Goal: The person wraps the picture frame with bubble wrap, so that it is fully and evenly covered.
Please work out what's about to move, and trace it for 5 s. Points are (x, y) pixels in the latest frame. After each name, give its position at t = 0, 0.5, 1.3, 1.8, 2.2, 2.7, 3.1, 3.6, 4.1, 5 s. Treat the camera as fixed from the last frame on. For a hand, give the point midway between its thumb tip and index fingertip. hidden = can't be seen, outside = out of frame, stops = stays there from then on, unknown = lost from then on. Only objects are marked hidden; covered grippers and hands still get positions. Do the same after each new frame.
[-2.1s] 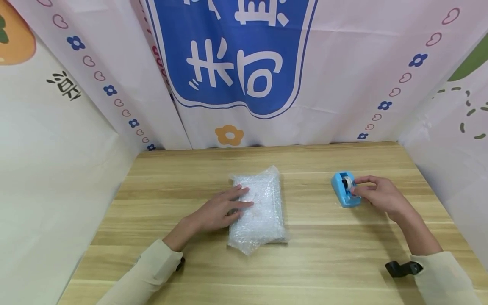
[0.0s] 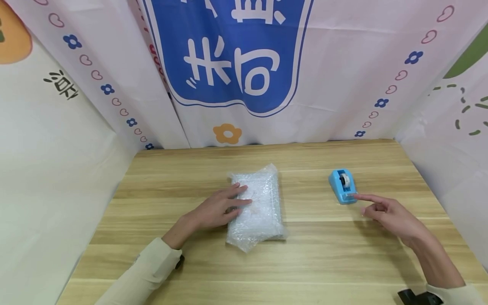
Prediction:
strip of clear tape: (358, 206) (357, 206) (358, 206) (357, 207) (359, 217) (356, 218) (351, 211) (318, 201) (282, 202) (252, 205)
right hand: (349, 201) (348, 202) (349, 202) (349, 203) (349, 212) (349, 213) (343, 206) (309, 198) (274, 200) (246, 206)

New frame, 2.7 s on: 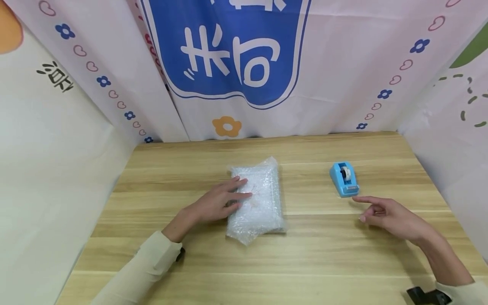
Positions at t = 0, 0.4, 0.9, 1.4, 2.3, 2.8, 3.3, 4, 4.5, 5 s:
strip of clear tape: (357, 212) (352, 206) (318, 195) (282, 196) (251, 199) (256, 201) (254, 201) (252, 199) (246, 196) (244, 195)
right hand: (349, 207) (343, 200) (309, 193) (274, 194) (245, 200) (249, 201) (251, 202) (248, 201) (243, 197) (242, 197)

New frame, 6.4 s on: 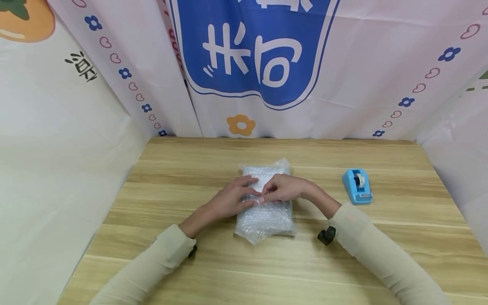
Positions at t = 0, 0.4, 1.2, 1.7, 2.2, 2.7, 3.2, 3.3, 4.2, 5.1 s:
right hand: (256, 202) (256, 202) (257, 204) (257, 202) (258, 197) (260, 195) stops

